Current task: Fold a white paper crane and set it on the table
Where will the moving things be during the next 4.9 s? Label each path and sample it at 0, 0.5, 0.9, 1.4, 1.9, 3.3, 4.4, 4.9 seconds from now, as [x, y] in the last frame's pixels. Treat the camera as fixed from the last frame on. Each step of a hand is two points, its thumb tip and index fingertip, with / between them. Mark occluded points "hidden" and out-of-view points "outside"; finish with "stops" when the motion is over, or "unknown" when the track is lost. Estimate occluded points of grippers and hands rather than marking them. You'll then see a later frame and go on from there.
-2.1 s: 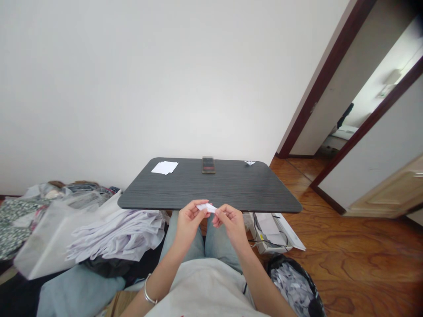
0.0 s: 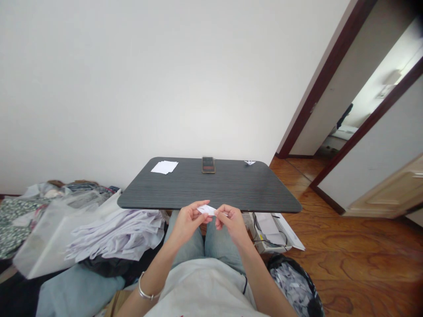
left hand: [211, 214]/[210, 202] [209, 215]/[208, 198] [208, 213]/[207, 204] [205, 211]/[203, 202] [205, 210]/[203, 205] [208, 210]/[206, 210] [213, 213]/[211, 215] [211, 212]/[207, 215]
right hand: [214, 211]/[217, 218] [214, 210]/[216, 218] [209, 216]/[211, 222] [213, 217]/[214, 223] [212, 218]/[212, 212] [212, 212]/[213, 215] [213, 211]/[215, 212] [212, 213]/[210, 212]

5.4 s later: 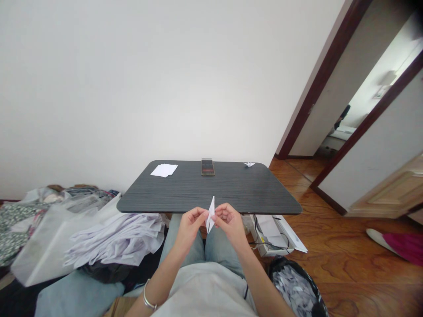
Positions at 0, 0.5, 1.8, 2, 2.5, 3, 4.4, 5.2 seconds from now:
left hand: [211, 214]/[210, 216] [212, 218]/[209, 213] [209, 217]/[211, 219] [208, 216]/[212, 218] [210, 216]/[205, 216] [210, 216]/[203, 214] [209, 216]/[201, 214] [209, 214]/[211, 211]
right hand: [212, 217]/[216, 213] [211, 218]/[213, 215] [215, 214]/[215, 216] [213, 214]/[213, 219] [212, 217]/[214, 221] [210, 216]/[212, 222] [211, 216]/[212, 219] [215, 212]/[213, 216]

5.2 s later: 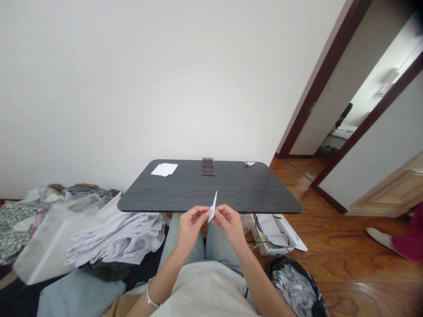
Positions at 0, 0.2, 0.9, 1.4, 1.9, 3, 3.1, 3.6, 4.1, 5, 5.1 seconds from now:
white folded paper crane: [213, 210] [214, 211] [212, 208] [211, 211] [211, 214] [211, 220] [210, 220] [210, 216] [210, 211] stops
left hand: [210, 214]/[211, 210] [212, 215]/[214, 212] [211, 214]/[210, 214] [210, 213]/[210, 210] [212, 216]/[213, 214] [209, 216]/[211, 218] [209, 215]/[212, 217] [211, 212]/[205, 213] [212, 212]/[208, 207] [214, 215]/[211, 220] [214, 215]/[210, 221]

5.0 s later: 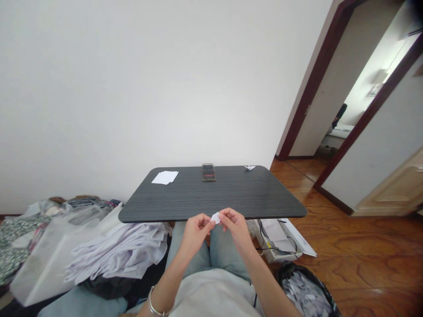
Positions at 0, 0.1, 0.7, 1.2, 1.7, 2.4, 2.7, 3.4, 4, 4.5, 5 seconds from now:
left hand: [217, 222]/[214, 227] [217, 222]/[213, 228] [215, 221]/[214, 228] [212, 218]/[209, 226] [215, 221]/[213, 222] [213, 222]/[215, 219] [211, 219]/[214, 220] [212, 220]/[210, 217] [212, 218]/[212, 215] [214, 222]/[208, 217] [216, 224]/[212, 222]
right hand: [219, 214]/[219, 217] [219, 215]/[219, 218] [220, 214]/[220, 214] [216, 218]/[214, 217] [218, 216]/[220, 218] [215, 227]/[216, 220] [215, 227]/[217, 221] [214, 226]/[217, 222] [218, 222]/[214, 222] stops

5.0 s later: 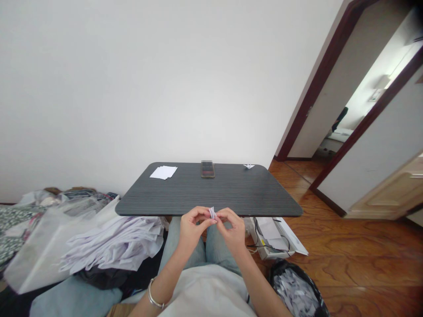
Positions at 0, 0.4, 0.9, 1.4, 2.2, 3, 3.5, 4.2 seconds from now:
left hand: [215, 220]/[211, 217] [212, 218]/[211, 216] [210, 216]/[211, 216] [210, 220]/[212, 223] [211, 226]/[210, 226] [212, 215]/[210, 214] [211, 215]/[206, 208] [207, 213]/[206, 209]

